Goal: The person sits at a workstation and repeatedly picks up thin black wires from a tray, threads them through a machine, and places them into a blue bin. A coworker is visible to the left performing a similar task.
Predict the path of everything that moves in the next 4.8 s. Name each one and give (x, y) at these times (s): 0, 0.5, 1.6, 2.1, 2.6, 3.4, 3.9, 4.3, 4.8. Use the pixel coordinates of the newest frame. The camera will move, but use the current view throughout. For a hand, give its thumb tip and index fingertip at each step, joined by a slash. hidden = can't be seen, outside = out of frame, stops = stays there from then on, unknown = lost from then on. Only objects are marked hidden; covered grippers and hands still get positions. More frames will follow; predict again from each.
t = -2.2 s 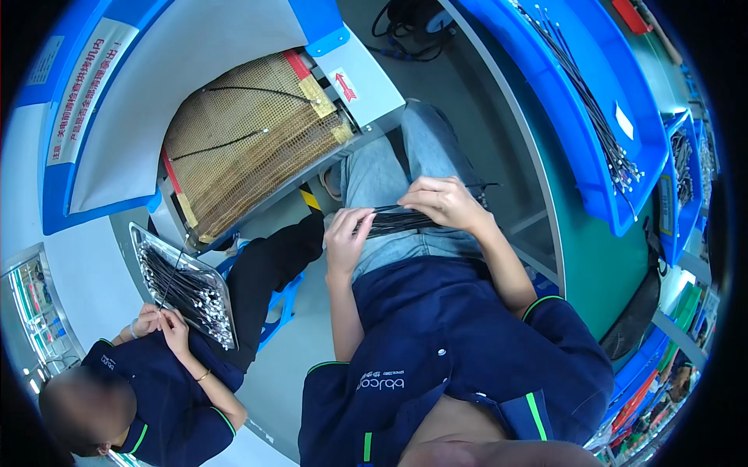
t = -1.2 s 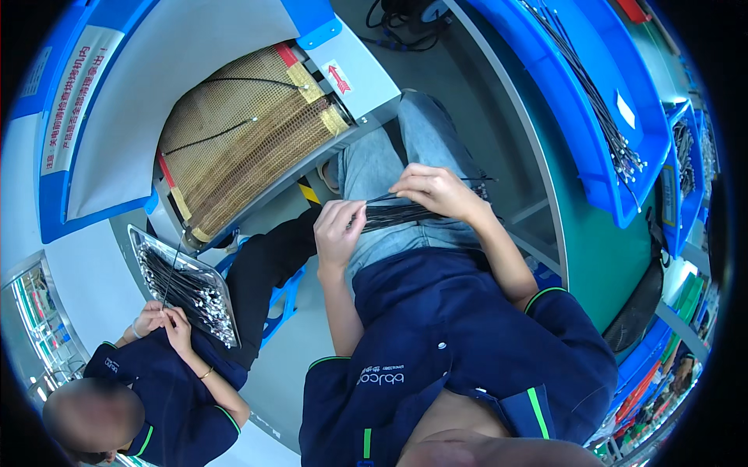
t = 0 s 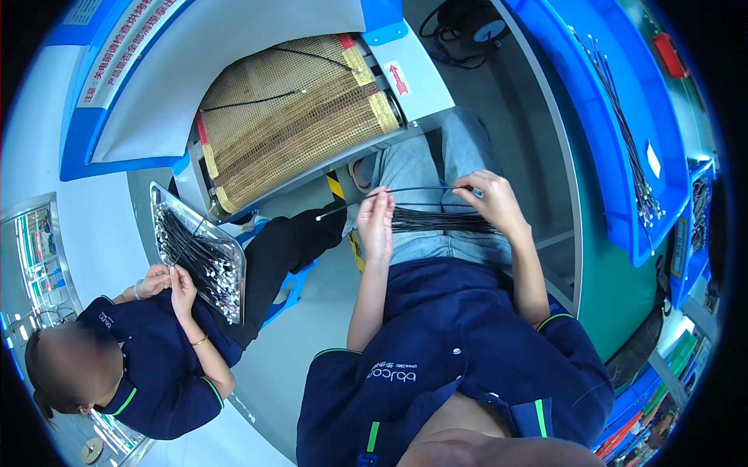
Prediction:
thin black wire with metal ends: (403, 189) (409, 185) (415, 190) (413, 188) (406, 185) (390, 160) (394, 156) stops
left hand: (379, 195)/(382, 188) (363, 195)/(365, 187) (361, 192)/(364, 184) (371, 189)/(373, 182) (396, 184)/(400, 178) (320, 466)/outside outside outside outside
right hand: (458, 192)/(459, 187) (460, 186)/(461, 177) (465, 200)/(466, 193) (470, 192)/(474, 181) (444, 198)/(451, 189) (444, 182)/(450, 175) (449, 180)/(455, 173) stops

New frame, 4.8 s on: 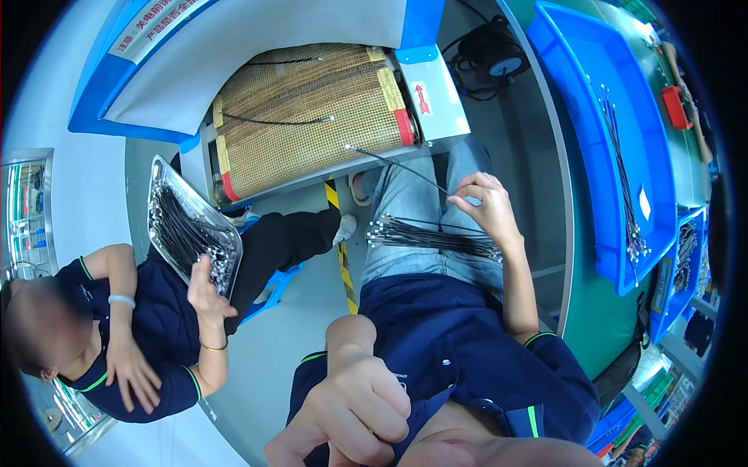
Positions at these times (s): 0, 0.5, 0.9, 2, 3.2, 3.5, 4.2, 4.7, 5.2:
thin black wire with metal ends: (409, 169) (411, 168) (409, 165) (336, 79) (423, 74) stops
thin black wire with metal ends: hidden hidden hidden hidden hidden hidden hidden (445, 222) (475, 223)
left hand: outside outside outside/(335, 466) (439, 247)/(438, 241) (527, 324)/(519, 319) (526, 331)/(528, 325) (508, 335)/(509, 333) (386, 217)/(386, 203) (413, 229)/(412, 222)
right hand: (454, 201)/(461, 196) (455, 201)/(461, 195) (452, 197)/(459, 191) (363, 108)/(372, 108) (466, 127)/(463, 128) (466, 135)/(467, 138) (435, 225)/(436, 216) (435, 226)/(429, 218) (432, 231)/(430, 224)

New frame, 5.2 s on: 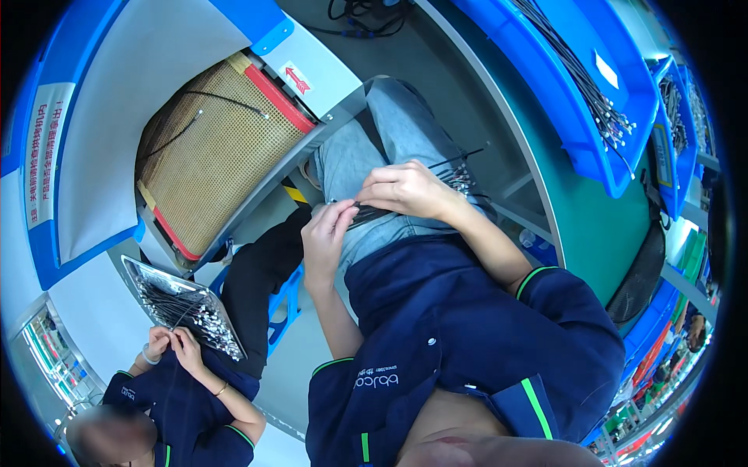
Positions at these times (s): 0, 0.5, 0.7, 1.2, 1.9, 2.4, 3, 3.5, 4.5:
thin black wire with metal ends: (415, 174) (420, 178) (419, 180) (420, 179) (397, 172) (375, 181) (351, 179) (348, 184) (356, 181)
left hand: (353, 211)/(350, 203) (353, 208)/(347, 198) (351, 212)/(348, 205) (349, 210)/(346, 205) (326, 199)/(308, 188) (336, 194)/(337, 185) unknown
right hand: (370, 205)/(365, 199) (368, 203)/(365, 196) (367, 209)/(364, 201) (376, 200)/(374, 194) (390, 179)/(386, 171) (387, 182)/(387, 173) (412, 157)/(411, 150) (416, 171)/(415, 164) (425, 173)/(426, 163)

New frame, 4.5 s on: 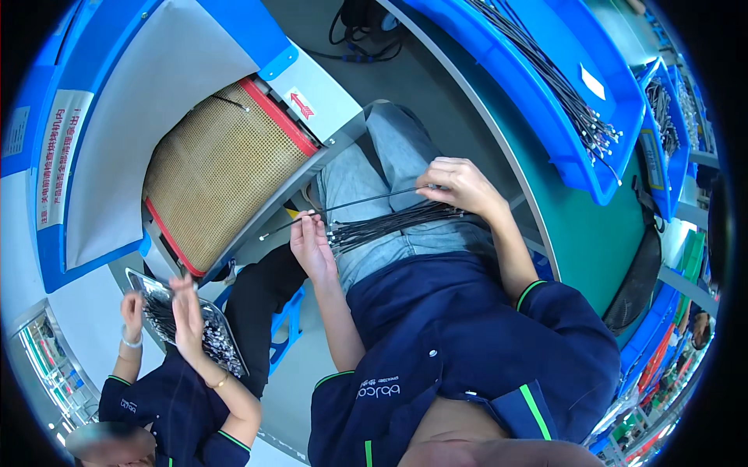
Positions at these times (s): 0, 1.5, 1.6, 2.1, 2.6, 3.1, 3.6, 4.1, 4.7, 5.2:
thin black wire with metal ends: (356, 202) (261, 175) (244, 160) (223, 140) (218, 146) (233, 128) stops
left hand: (303, 220)/(304, 212) (323, 220)/(331, 211) (331, 249)/(336, 240) (312, 447)/(297, 442) outside/(305, 455) outside/(321, 464) (294, 266)/(287, 261) (331, 234)/(326, 224) (346, 232)/(342, 227) (345, 234)/(332, 217)
right hand: (421, 193)/(422, 184) (320, 168)/(325, 161) (297, 157)/(304, 152) (262, 140)/(271, 135) (263, 141)/(270, 133) (394, 195)/(391, 187) (406, 211)/(404, 207) (410, 207)/(408, 201) (372, 227)/(360, 217) (359, 231)/(353, 224)

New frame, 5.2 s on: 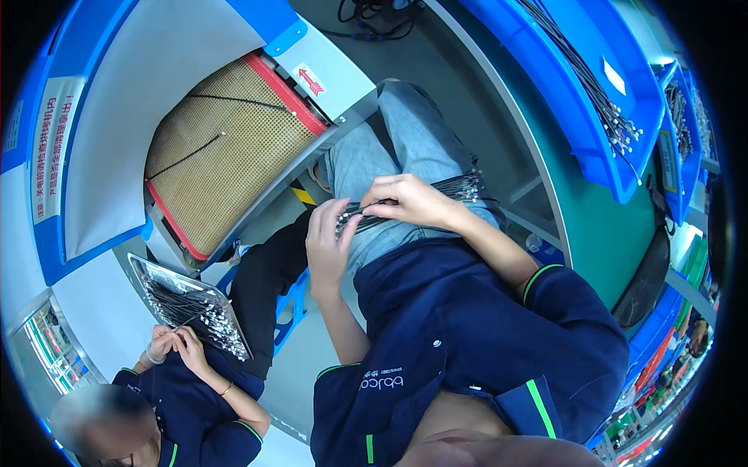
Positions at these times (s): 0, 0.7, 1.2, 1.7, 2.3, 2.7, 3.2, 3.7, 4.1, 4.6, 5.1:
thin black wire with metal ends: (407, 198) (519, 149) (446, 179) (442, 173) (438, 177) (434, 177) (436, 176) (436, 178) (434, 182) (433, 180) (415, 186)
left hand: (356, 216)/(342, 198) (410, 213)/(404, 194) (388, 204)/(379, 191) (373, 204)/(366, 198) (372, 208)/(363, 205) stops
right hand: (370, 213)/(364, 205) (497, 161)/(489, 157) (404, 200)/(401, 188) (404, 198)/(400, 186) (395, 205)/(393, 195) (394, 204)/(392, 195) (393, 206)/(392, 196) (393, 207)/(391, 197) (390, 211)/(388, 202) (392, 209)/(385, 200) (392, 205)/(390, 196)

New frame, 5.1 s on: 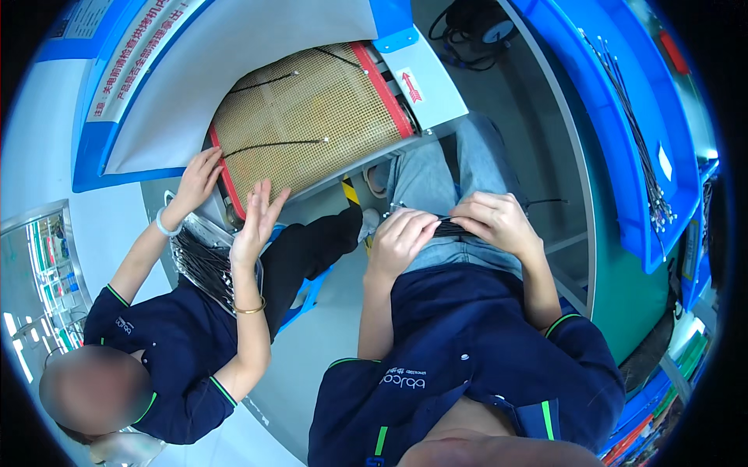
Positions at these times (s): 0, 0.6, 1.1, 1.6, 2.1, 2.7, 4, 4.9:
thin black wire with metal ends: (482, 211) (485, 213) (486, 209) (487, 201) (480, 200) (435, 194) (429, 192) (427, 200)
left hand: (435, 224)/(431, 218) (436, 225)/(435, 220) (423, 221)/(422, 216) (407, 212)/(404, 205) (440, 207)/(435, 190) (391, 199)/(393, 191) (375, 194)/(378, 187) (396, 190)/(400, 186)
right hand: (457, 222)/(458, 213) (458, 224)/(458, 215) (465, 216)/(464, 208) (489, 206)/(487, 198) (477, 205)/(477, 198) (494, 200)/(497, 193) (511, 194)/(510, 182) (455, 215)/(459, 207)

